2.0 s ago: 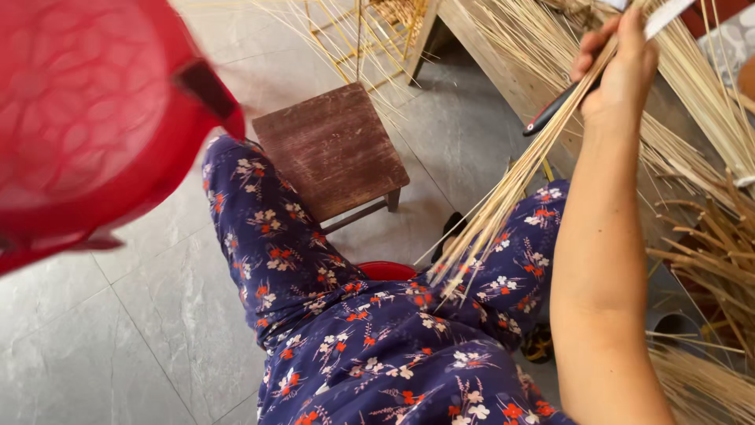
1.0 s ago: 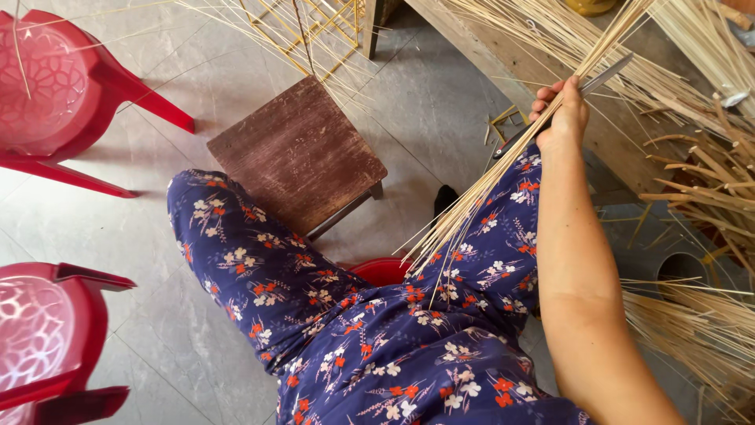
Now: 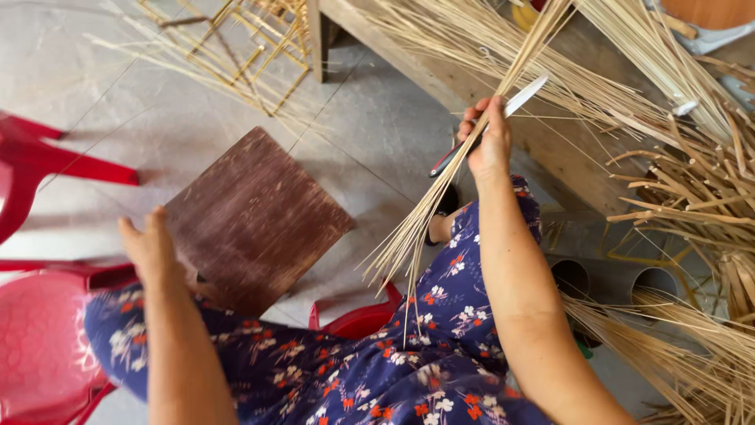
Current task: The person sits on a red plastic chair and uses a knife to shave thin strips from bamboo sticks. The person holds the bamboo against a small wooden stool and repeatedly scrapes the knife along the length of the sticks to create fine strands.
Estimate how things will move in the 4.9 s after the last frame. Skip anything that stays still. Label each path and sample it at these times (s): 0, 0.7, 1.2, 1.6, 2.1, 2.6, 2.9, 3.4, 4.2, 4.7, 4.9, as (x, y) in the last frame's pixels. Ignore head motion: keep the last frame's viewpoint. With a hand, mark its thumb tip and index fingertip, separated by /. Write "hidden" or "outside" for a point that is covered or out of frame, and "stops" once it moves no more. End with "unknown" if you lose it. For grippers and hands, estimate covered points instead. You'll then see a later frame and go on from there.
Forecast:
red plastic chair: (360, 321) (360, 321) (360, 321) (373, 320) (369, 284) (381, 264) (373, 265) stops
small brown wooden stool: (257, 222) (340, 201) (356, 169) (362, 160) stops
bundle of thin bamboo sticks: (484, 120) (493, 90) (494, 102) (501, 95) (503, 52) (508, 88) (498, 119) (477, 137) (321, 122) (256, 131) (248, 77)
knife with black and red handle: (490, 125) (497, 98) (512, 91) (514, 93) (510, 61) (526, 86) (504, 127) (500, 137) (477, 179) (477, 184) (486, 186)
left hand: (153, 188)/(103, 196) (291, 194)/(245, 173) (320, 196)/(325, 210) (384, 304)/(366, 316) (381, 253)/(369, 268) (360, 249)/(352, 252) (390, 169)/(389, 142) (463, 162)/(446, 130) (332, 119)/(335, 116) (254, 134)/(268, 127) (229, 76)/(231, 84)
right hand: (505, 77)/(482, 90) (506, 62)/(485, 78) (526, 62)/(505, 77) (531, 69)/(510, 82) (528, 38)/(508, 51) (549, 55)/(525, 67) (530, 100)/(503, 108) (512, 124)/(481, 121) (485, 151)/(454, 151) (486, 160)/(455, 158) (501, 162)/(466, 157)

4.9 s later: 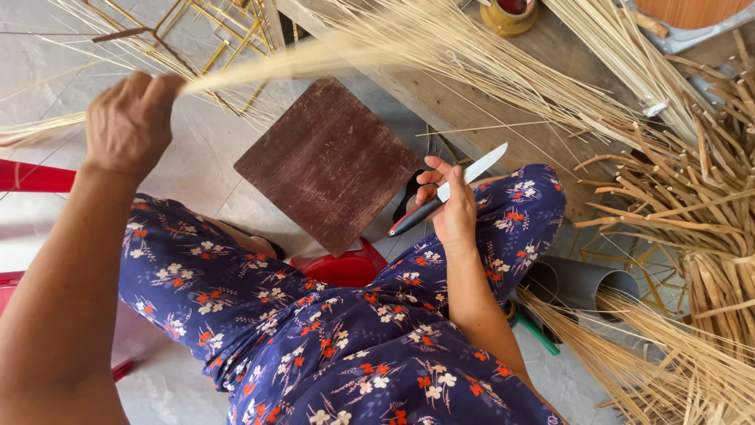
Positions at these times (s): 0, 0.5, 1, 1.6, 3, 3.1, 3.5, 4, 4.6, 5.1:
bundle of thin bamboo sticks: (189, 86) (395, 83) (385, 107) stops
knife with black and red handle: (448, 190) (448, 194) (438, 201) (423, 200) (435, 125) (426, 132) (393, 181) (359, 200) (333, 234) (449, 195)
single thin bamboo stick: hidden hidden hidden hidden (348, 95) (341, 102) (328, 160) (283, 231) (296, 240) (284, 267)
left hand: (173, 82)/(176, 90) (384, 89)/(399, 35) (332, 115)/(326, 100) (297, 180)/(294, 172) (301, 118)/(300, 115) (291, 130)/(293, 124) (236, 243)/(246, 238) (201, 327)/(210, 314) (276, 283)/(288, 266) (232, 316)/(243, 300)
right hand: (461, 166)/(429, 160) (463, 169)/(432, 163) (438, 179)/(419, 172) (416, 165)/(402, 160) (454, 78)/(419, 82) (436, 80)/(411, 83) (382, 163)/(365, 127) (344, 186)/(333, 156) (322, 233)/(312, 204) (445, 176)/(440, 153)

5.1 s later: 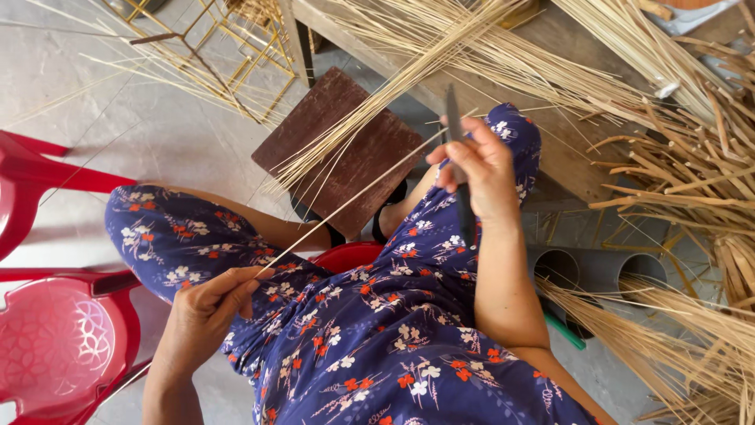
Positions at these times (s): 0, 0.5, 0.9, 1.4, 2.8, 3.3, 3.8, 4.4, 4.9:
knife with black and red handle: (459, 165) (353, 234) (383, 206) (425, 194) (502, 182) (394, 217) (428, 208) (475, 196) (503, 192)
single thin bamboo stick: (302, 240) (320, 208) (309, 226) (325, 227) (283, 237) (321, 233) (336, 231) (317, 248) (306, 238)
left hand: (253, 283)/(264, 269) (284, 247)/(298, 235) (279, 258)/(291, 246) (267, 276)/(276, 262) (243, 277)/(254, 262) (273, 271)/(283, 257) (276, 278)/(284, 264) (255, 291)/(264, 274) (256, 282)/(266, 268)
right hand: (454, 145)/(448, 125) (350, 230)/(332, 185) (372, 191)/(358, 171) (418, 174)/(407, 149) (502, 164)/(494, 124) (387, 205)/(372, 185) (422, 192)/(409, 175) (472, 172)/(460, 157) (504, 171)/(498, 132)

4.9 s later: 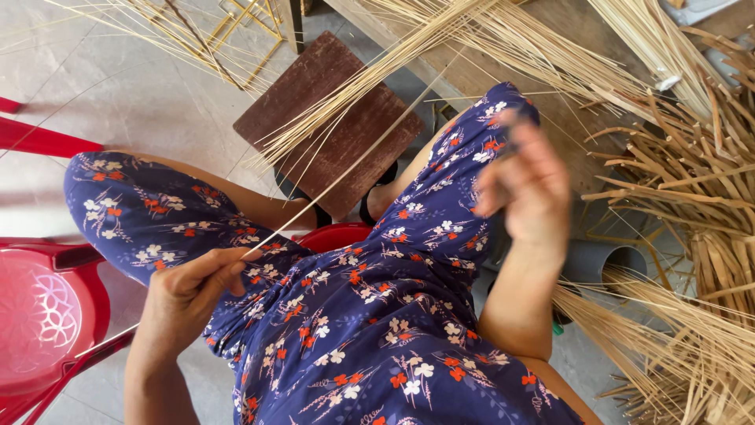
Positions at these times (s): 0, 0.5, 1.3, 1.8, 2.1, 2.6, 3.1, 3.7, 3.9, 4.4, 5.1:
knife with black and red handle: (505, 183) (433, 191) (552, 157) (355, 224) (388, 212) (454, 191) (401, 221) (374, 217) (401, 207) (375, 223) (416, 205)
single thin bamboo stick: (293, 221) (307, 224) (279, 215) (367, 174) (369, 179) (376, 195) (372, 171) (379, 172) (376, 178) (370, 175) (384, 176)
left hand: (238, 266)/(250, 252) (246, 267)/(256, 253) (236, 256)/(247, 244) (305, 228)/(309, 213) (297, 232)/(304, 221) (290, 248)/(299, 235) (303, 228)/(313, 216) (306, 226)/(312, 216) (303, 230)/(309, 220) (310, 218)/(317, 209) (300, 227)/(304, 221)
right hand: (509, 161)/(505, 118) (426, 169)/(415, 145) (565, 128)/(569, 96) (347, 216)/(332, 189) (382, 194)/(369, 170) (457, 169)/(446, 149) (404, 214)/(392, 169) (367, 207)/(354, 182) (396, 188)/(384, 165) (374, 224)/(358, 182) (411, 185)/(400, 163)

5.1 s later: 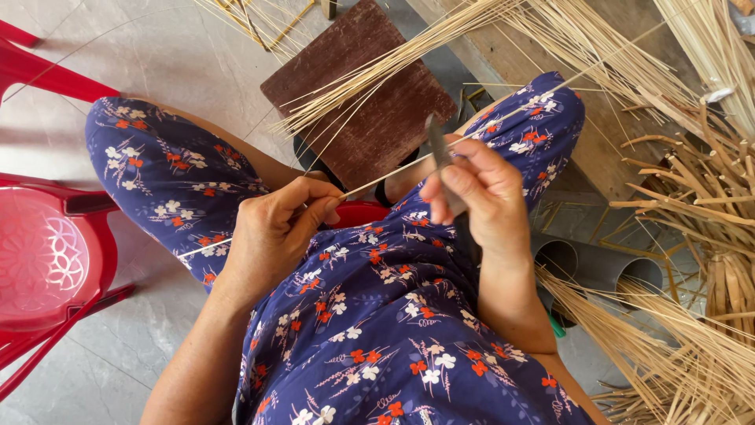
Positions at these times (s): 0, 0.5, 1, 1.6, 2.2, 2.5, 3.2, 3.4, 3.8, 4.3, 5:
knife with black and red handle: (452, 191) (394, 206) (391, 204) (510, 158) (423, 193) (403, 199) (461, 175) (396, 201) (396, 195) (404, 184) (381, 197)
single thin bamboo stick: (425, 157) (435, 152) (425, 141) (430, 139) (437, 132) (435, 130) (415, 120) (420, 124) (423, 127) (420, 114) (414, 120)
left hand: (331, 200)/(336, 194) (356, 187)/(360, 177) (342, 194)/(340, 188) (328, 196)/(330, 190) (326, 196)/(328, 189) (335, 196)/(335, 190) (328, 190)/(329, 183) (346, 182)/(346, 168) (326, 178)/(321, 170) (323, 182)/(318, 178) (329, 190)/(324, 184)
right hand: (450, 170)/(440, 145) (395, 200)/(380, 167) (385, 194)/(371, 166) (513, 127)/(509, 95) (417, 168)/(405, 140) (395, 180)/(382, 154) (465, 150)/(454, 114) (387, 176)/(373, 146) (382, 168)/(369, 140) (393, 155)/(376, 139) (372, 174)/(355, 151)

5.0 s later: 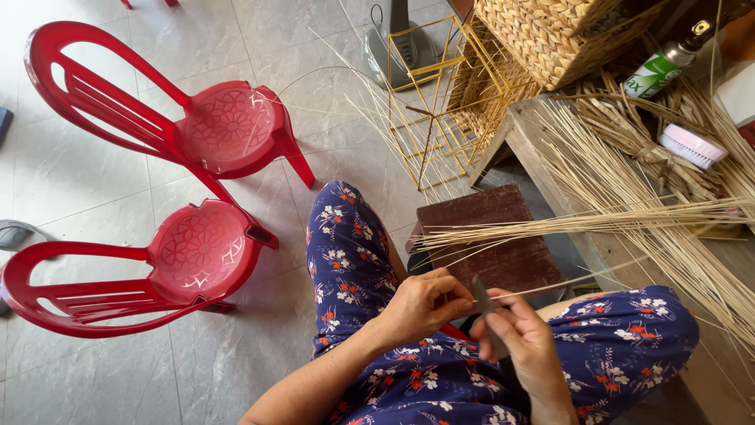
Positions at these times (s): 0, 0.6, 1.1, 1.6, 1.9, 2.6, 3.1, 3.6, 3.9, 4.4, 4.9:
knife with black and red handle: (497, 336) (583, 341) (520, 329) (584, 347) (502, 331) (542, 335) (573, 340) (513, 329) (533, 329) (555, 335) (533, 330)
single thin bamboo stick: (554, 286) (549, 294) (554, 286) (536, 296) (548, 289) (520, 290) (524, 288) (534, 280) (524, 286) (482, 292) (456, 294)
left hand: (467, 307)/(464, 301) (438, 299)/(438, 295) (449, 300)/(449, 296) (429, 299)/(429, 297) (443, 301)/(443, 299) (424, 295)/(424, 289) (405, 285)/(404, 281) (456, 311)/(462, 299) (438, 299)/(449, 288) (421, 297)/(430, 282) (445, 301)/(454, 293)
right hand: (497, 313)/(487, 291) (594, 307)/(590, 286) (522, 304)/(511, 283) (596, 309)/(590, 286) (503, 307)/(492, 285) (545, 303)/(534, 285) (580, 304)/(573, 283) (516, 301)/(506, 282) (534, 301)/(526, 282) (561, 303)/(552, 284) (533, 301)/(522, 284)

